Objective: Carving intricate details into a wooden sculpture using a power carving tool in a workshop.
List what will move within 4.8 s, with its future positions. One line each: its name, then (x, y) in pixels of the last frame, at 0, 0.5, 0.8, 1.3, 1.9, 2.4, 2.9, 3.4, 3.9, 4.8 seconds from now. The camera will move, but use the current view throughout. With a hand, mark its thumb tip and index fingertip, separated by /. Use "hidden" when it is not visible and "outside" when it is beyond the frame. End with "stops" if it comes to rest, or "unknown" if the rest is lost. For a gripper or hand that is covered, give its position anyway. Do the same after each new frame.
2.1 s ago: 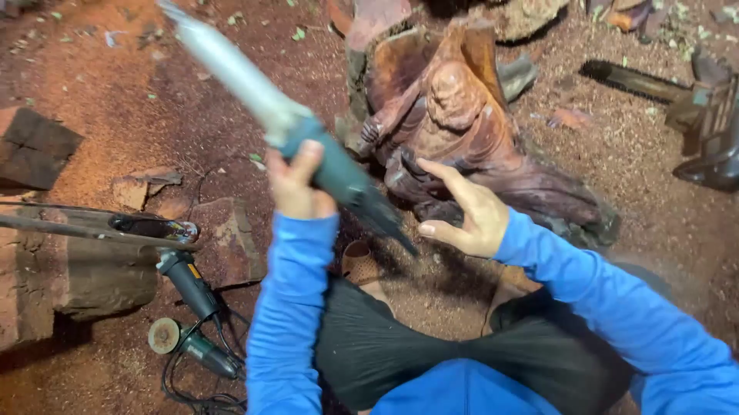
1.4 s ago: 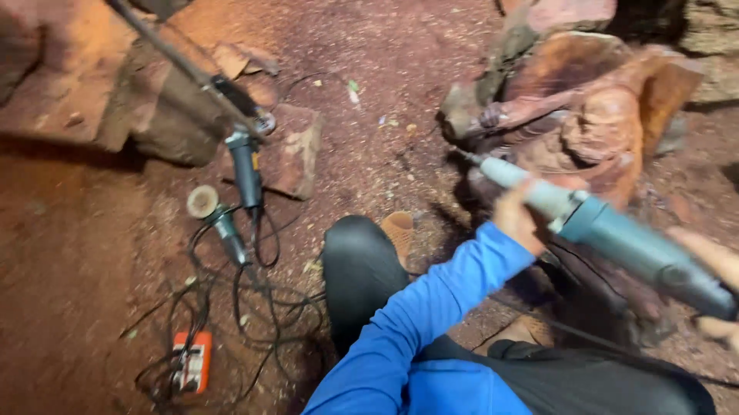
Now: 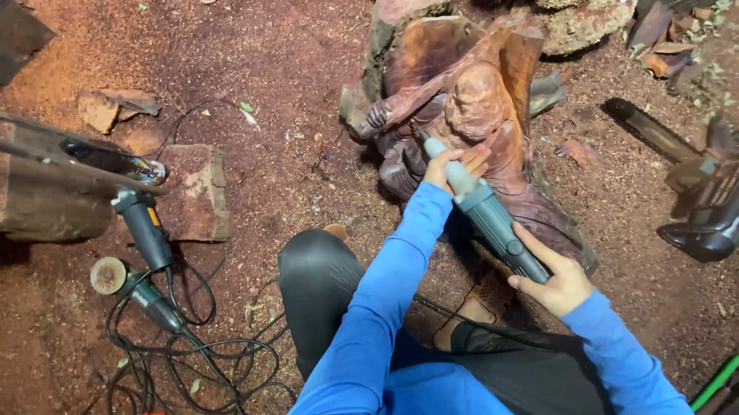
teal and silver die grinder: (482, 206) (479, 198) (480, 202) (478, 201) (474, 200) (505, 194) (477, 185) (480, 192) stops
left hand: (464, 152)/(476, 147) (456, 144)/(476, 144) (460, 149)/(476, 146) (461, 149)/(475, 147) (460, 150)/(476, 147) (477, 144)/(490, 145) (455, 138)/(458, 145) (459, 145)/(470, 148) (460, 145)/(466, 146) (463, 148)/(482, 144)
right hand: (505, 280)/(515, 223) (504, 267)/(508, 211) (506, 273)/(511, 217) (504, 275)/(509, 219) (504, 277)/(510, 219) (552, 275)/(538, 211) (515, 267)/(505, 208) (517, 272)/(506, 211) (515, 272)/(505, 212) (518, 278)/(507, 217)

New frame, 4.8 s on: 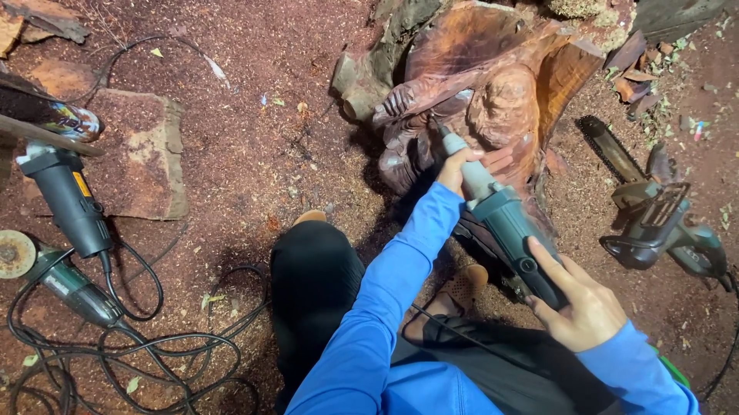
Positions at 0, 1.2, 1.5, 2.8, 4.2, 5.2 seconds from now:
teal and silver die grinder: (499, 210) (500, 213) (497, 212) (494, 217) (496, 224) (495, 227)
right hand: (536, 302)/(533, 240) (530, 304)/(536, 241) (529, 304)/(531, 241) (519, 307)/(524, 246) (517, 313)/(528, 253) (512, 317)/(526, 257)

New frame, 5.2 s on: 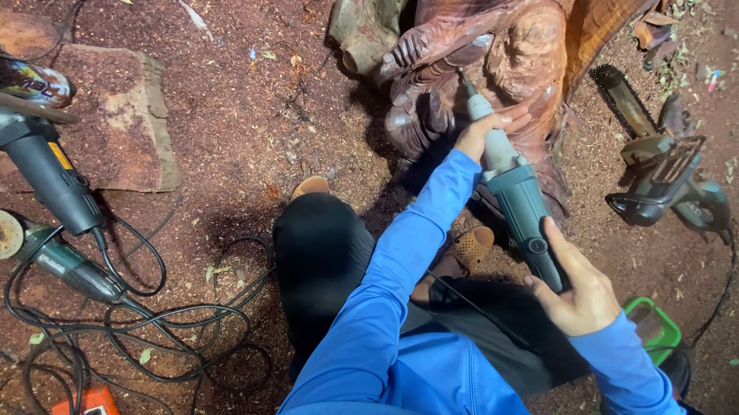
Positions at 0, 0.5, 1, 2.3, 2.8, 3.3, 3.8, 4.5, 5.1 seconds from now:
teal and silver die grinder: (514, 188) (517, 190) (509, 180) (492, 174) (513, 181) (508, 178) (505, 174) (509, 180) (509, 180)
left hand: (509, 119)/(524, 108) (516, 121)/(528, 106) (499, 115)/(522, 110) (488, 116)/(484, 114) (513, 115)/(507, 118) (502, 112)/(521, 100) (500, 109)/(521, 100) (507, 114)/(522, 97) (511, 115)/(523, 100)
right hand: (532, 281)/(550, 220) (530, 285)/(553, 224) (528, 270)/(543, 216) (436, 115)/(427, 61) (497, 233)/(512, 182) (525, 263)/(542, 211) (524, 260)/(540, 207) (520, 270)/(544, 213) (518, 272)/(545, 215)

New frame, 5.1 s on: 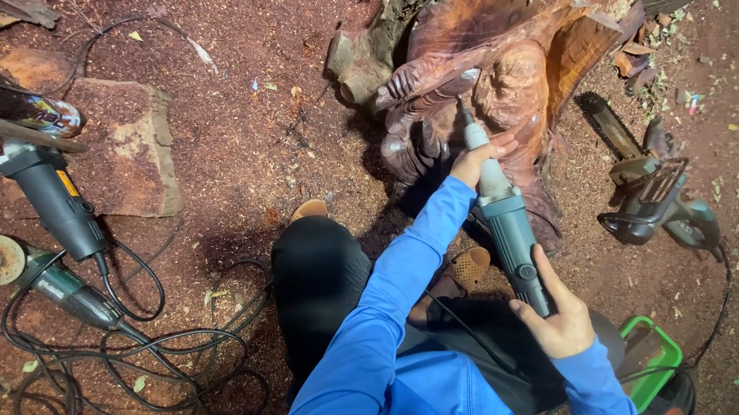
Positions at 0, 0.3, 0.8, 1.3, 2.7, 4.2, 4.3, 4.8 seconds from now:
teal and silver die grinder: (503, 213) (499, 212) (503, 214) (495, 214) (488, 199) (493, 205) stops
left hand: (503, 151)/(513, 136) (498, 150)/(511, 135) (507, 152)/(515, 136) (502, 153)/(511, 135) (479, 137)/(496, 134) (483, 142)/(504, 136) stops
right hand: (517, 306)/(540, 248) (512, 304)/(536, 247) (505, 305)/(535, 251) (493, 304)/(525, 252) (506, 286)/(522, 232) (516, 291)/(527, 236) (517, 294)/(529, 237) (521, 290)/(530, 236)

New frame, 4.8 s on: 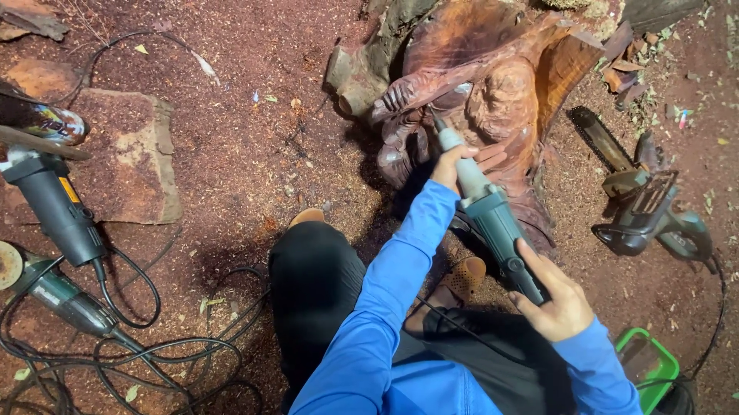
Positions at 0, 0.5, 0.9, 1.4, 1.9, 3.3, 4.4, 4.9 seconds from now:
teal and silver die grinder: (488, 211) (487, 210) (492, 212) (496, 222) (488, 210) (484, 220) (475, 223) (471, 219)
left hand: (477, 151)/(496, 146) (475, 150)/(491, 147) (478, 154)/(499, 145) (486, 162)/(504, 153) (473, 150)/(476, 155) (476, 160)/(499, 147) (468, 165)/(489, 151) (467, 160)/(488, 150)
right hand: (515, 297)/(523, 243) (522, 294)/(523, 239) (526, 300)/(528, 241) (520, 309)/(530, 252) (520, 291)/(524, 235) (503, 307)/(517, 248) (494, 308)/(510, 253) (487, 301)/(506, 246)

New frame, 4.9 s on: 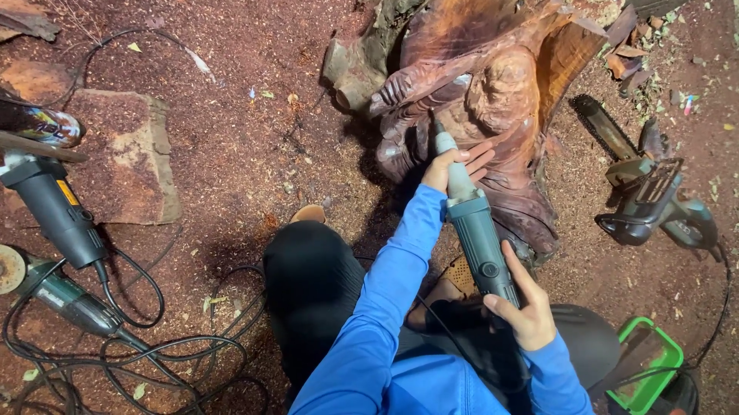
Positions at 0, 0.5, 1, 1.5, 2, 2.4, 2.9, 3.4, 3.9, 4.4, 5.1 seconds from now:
right hand: (488, 298)/(506, 242) (481, 301)/(506, 246) (504, 294)/(516, 234) (505, 292)/(516, 233) (503, 293)/(515, 236) (501, 293)/(514, 238) (498, 295)/(513, 239) (502, 292)/(513, 236) (500, 294)/(513, 237) (498, 296)/(514, 239) (505, 290)/(516, 232)

